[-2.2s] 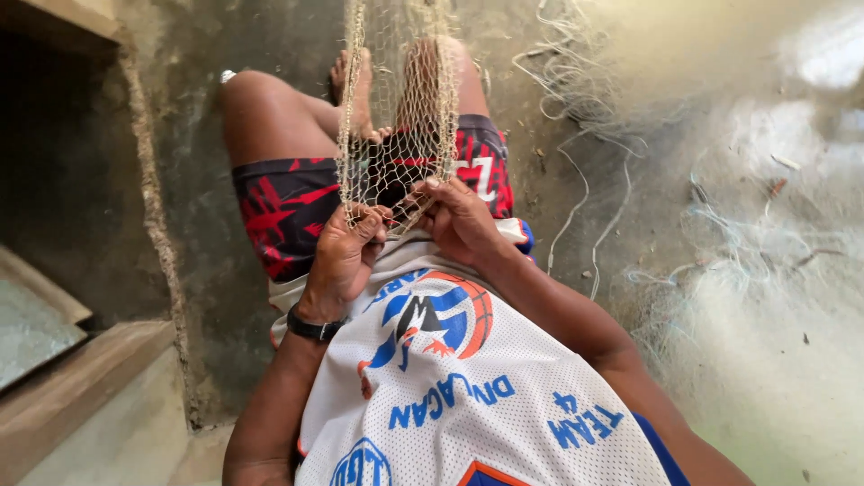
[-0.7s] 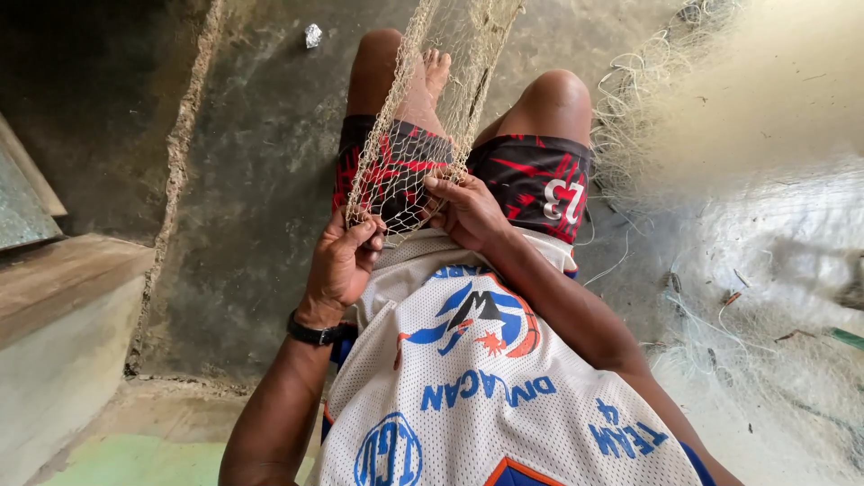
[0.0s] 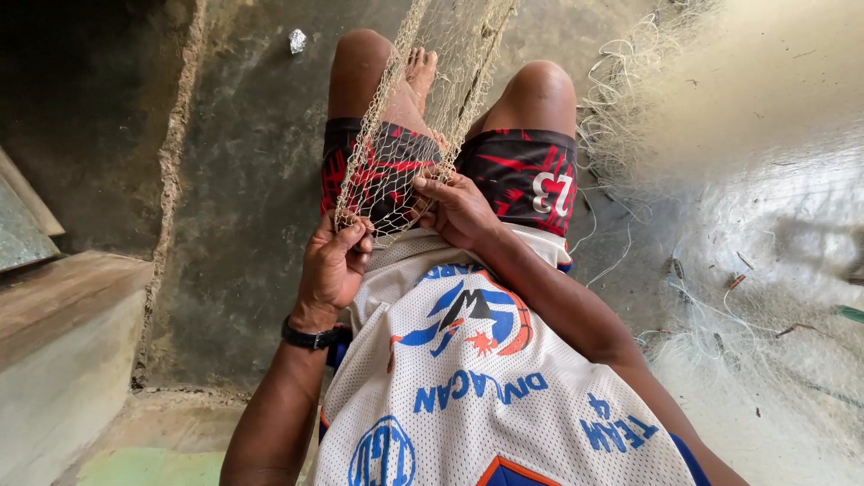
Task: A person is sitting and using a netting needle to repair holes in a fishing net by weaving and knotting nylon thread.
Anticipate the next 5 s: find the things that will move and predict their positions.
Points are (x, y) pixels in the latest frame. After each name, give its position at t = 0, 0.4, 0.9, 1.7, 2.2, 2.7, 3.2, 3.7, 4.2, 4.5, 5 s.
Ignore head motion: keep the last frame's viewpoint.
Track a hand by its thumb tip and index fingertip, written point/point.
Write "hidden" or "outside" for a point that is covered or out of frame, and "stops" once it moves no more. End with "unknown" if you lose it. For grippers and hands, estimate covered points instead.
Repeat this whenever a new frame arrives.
beige fishing net: (416, 121) (417, 122) (417, 121) (418, 116) (425, 112) (475, 71) (494, 75) (480, 69) (479, 63) (464, 68) (417, 93)
small gray mesh gauge: hidden hidden hidden hidden hidden hidden (457, 177) (440, 184) (446, 153) (432, 167) (397, 204)
left hand: (358, 226)/(354, 221) (359, 226)/(354, 221) (360, 224)/(354, 220) (361, 224)/(355, 220) (364, 224)/(357, 220) (422, 176)/(430, 175) (421, 163)/(421, 154) (419, 150)/(423, 143) (425, 123)/(422, 116) (409, 142)/(404, 133) (369, 172)/(367, 165)
right hand: (413, 180)/(412, 179) (413, 180)/(413, 179) (414, 181)/(414, 179) (416, 179)/(414, 177) (418, 181)/(419, 180) (485, 167)/(479, 165) (512, 161)/(505, 146) (487, 163)/(482, 150) (497, 142)/(490, 132) (483, 143)/(475, 137) (418, 187)/(418, 168)

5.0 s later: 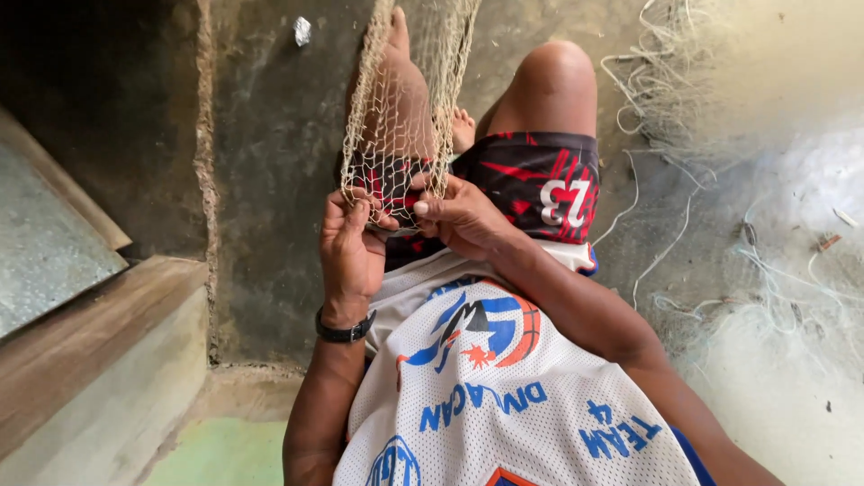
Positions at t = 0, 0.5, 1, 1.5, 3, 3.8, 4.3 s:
beige fishing net: (405, 111) (406, 136) (413, 133) (415, 132) (433, 74) (736, 118) (682, 97)
slim metal snips: hidden hidden hidden hidden hidden outside (411, 10)
small gray mesh gauge: (394, 231) (403, 245) (400, 236) (402, 235) (456, 212) hidden hidden
left hand: (361, 202)/(360, 195) (398, 225)/(376, 202) (371, 213)/(371, 202) (378, 224)/(365, 202) (443, 195)/(438, 171) (402, 195)/(409, 206) (400, 194)/(408, 203)
right hand: (414, 211)/(416, 188) (411, 237)/(414, 217) (427, 202)/(426, 200) (431, 201)/(428, 196) (471, 129)/(472, 119) (450, 13)/outside (419, 35)/(425, 22)

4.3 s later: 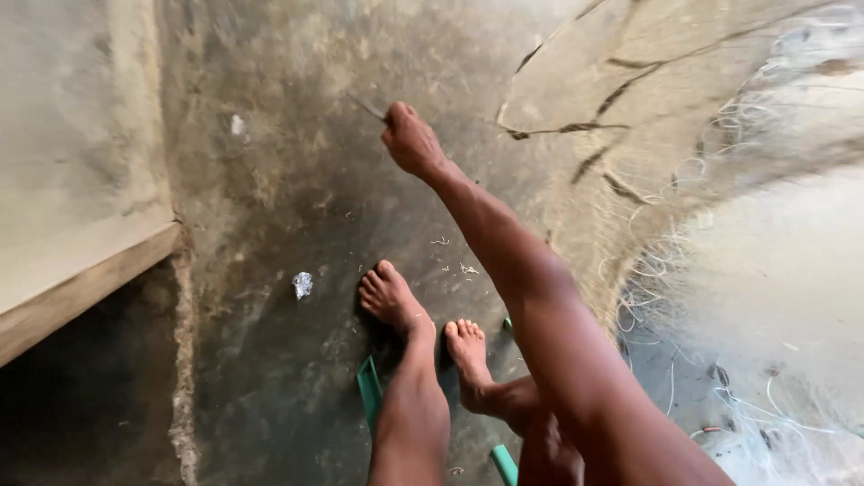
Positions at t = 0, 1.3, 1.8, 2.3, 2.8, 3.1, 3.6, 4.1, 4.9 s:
beige fishing net: (614, 169) (407, 140) (435, 141) (432, 117) (430, 125) (424, 111) (400, 138) (414, 153) (379, 172)
slim metal snips: (377, 112) (430, 273) (430, 268) (421, 227) (405, 212) (396, 194) (487, 167) (469, 196) (385, 238)
small gray mesh gauge: hidden (415, 233) (432, 230) hidden hidden hidden (397, 234) (401, 245) (369, 257)
left hand: (378, 269)/(386, 276) (390, 236)/(373, 206) (406, 233)/(388, 214) (401, 217)/(382, 224) (407, 220)/(386, 229) (397, 225)/(386, 231) (376, 236)/(356, 234) (379, 244)/(361, 240) (350, 274)/(340, 264)
right hand: (385, 131)/(389, 120) (451, 304)/(432, 290) (435, 286)/(424, 270) (428, 252)/(422, 234) (434, 216)/(426, 195) (391, 205)/(392, 186) (495, 160)/(491, 165) (460, 196)/(456, 195) (378, 257)/(384, 250)

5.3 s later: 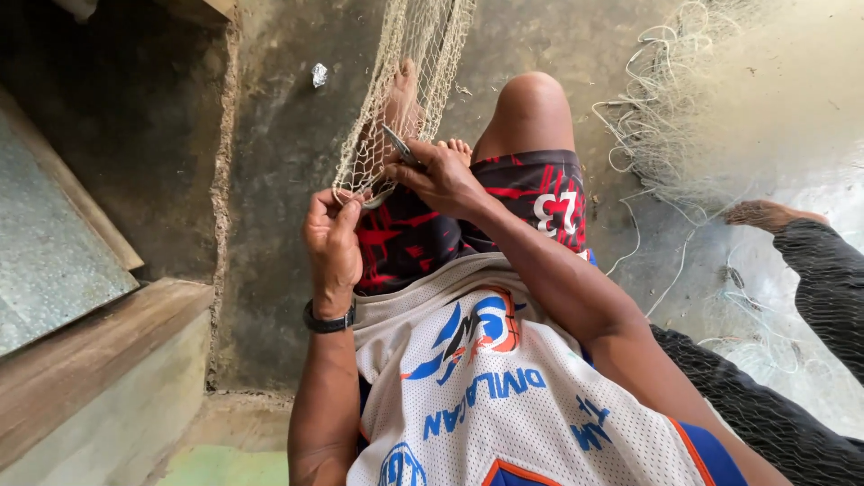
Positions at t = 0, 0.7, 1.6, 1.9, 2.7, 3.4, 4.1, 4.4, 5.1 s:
beige fishing net: (402, 101) (401, 106) (407, 110) (405, 113) (420, 106) (431, 113) (423, 115) (422, 114) (407, 78)
slim metal snips: (408, 154) (428, 199) (411, 245) (441, 208) (448, 212) (463, 209) (463, 220) (483, 224) (613, 208)
small gray mesh gauge: (374, 200) (377, 206) (385, 219) (381, 228) (401, 213) (409, 216) (409, 220) (415, 218) (380, 218)
left hand: (353, 199)/(346, 193) (358, 204)/(345, 190) (373, 216)/(356, 199) (365, 221)/(349, 208) (373, 212)/(358, 202) (390, 218)/(390, 199) (391, 207)/(361, 189) (399, 213)/(363, 198) (366, 217)/(340, 196)
right hand: (392, 167)/(388, 161) (425, 196)/(415, 206) (409, 246)/(408, 242) (427, 204)/(422, 209) (424, 206)/(425, 211) (437, 206)/(444, 215) (437, 216)/(442, 219) (471, 201)/(461, 194) (635, 196)/(617, 181)

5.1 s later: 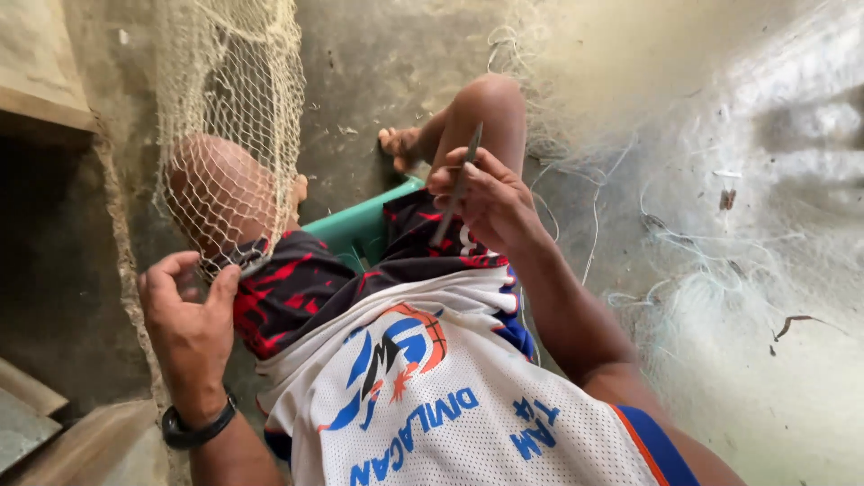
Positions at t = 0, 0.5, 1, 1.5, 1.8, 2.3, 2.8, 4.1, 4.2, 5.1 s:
beige fishing net: (232, 128) (209, 135) (209, 135) (209, 135) (209, 135) (209, 135) (209, 135) (193, 193) (189, 196) (197, 212)
slim metal snips: (458, 185) (415, 215) (426, 192) (440, 161) (434, 171) (396, 198) (354, 209) (285, 237) (287, 244) (315, 255)
small gray mesh gauge: (248, 267) (221, 273) (221, 273) (221, 273) (221, 273) (221, 273) (221, 273) (235, 264) (228, 268) (244, 306)
left hand: (232, 271)/(195, 258) (388, 244)/(383, 210) (328, 239)/(333, 247) (290, 281)/(294, 291) (307, 344)/(315, 342) (246, 358)/(251, 355) (235, 363)/(247, 353) (222, 270)/(189, 270) (219, 269)/(197, 268) (223, 294)/(224, 285)
right hand: (470, 168)/(452, 160) (426, 199)/(407, 189) (462, 166)/(440, 165) (479, 153)/(463, 148) (467, 155)/(453, 149) (388, 180)/(374, 176) (355, 188)/(334, 181) (281, 233)/(271, 228) (275, 229)/(265, 223) (308, 245)/(295, 235)

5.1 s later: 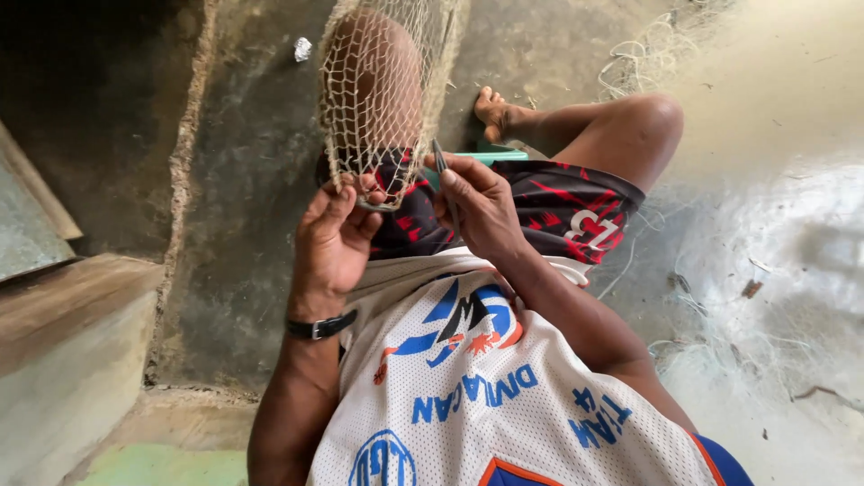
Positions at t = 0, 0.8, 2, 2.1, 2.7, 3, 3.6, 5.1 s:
beige fishing net: (385, 97) (401, 96) (401, 98) (400, 99) (401, 106) stops
slim metal snips: (447, 186) (428, 98) (423, 174) (422, 171) (435, 185) (445, 192) (452, 187) (435, 164)
small gray mesh gauge: (375, 207) (379, 201) (388, 187) (388, 186) (394, 193) (401, 189) (401, 201) (404, 202)
left hand: (348, 188)/(348, 180) (365, 188)/(358, 179) (362, 187)/(356, 174) (363, 186)/(357, 175) (377, 188)/(371, 175) (378, 186)/(375, 177) (385, 195)/(376, 179) (390, 193)/(383, 174)
right hand: (446, 174)/(434, 159) (424, 103)/(417, 103) (409, 182)/(409, 171) (403, 184)/(407, 173) (406, 184)/(406, 184) (417, 172)/(416, 178) (421, 187)/(416, 184) (398, 167)/(402, 173)

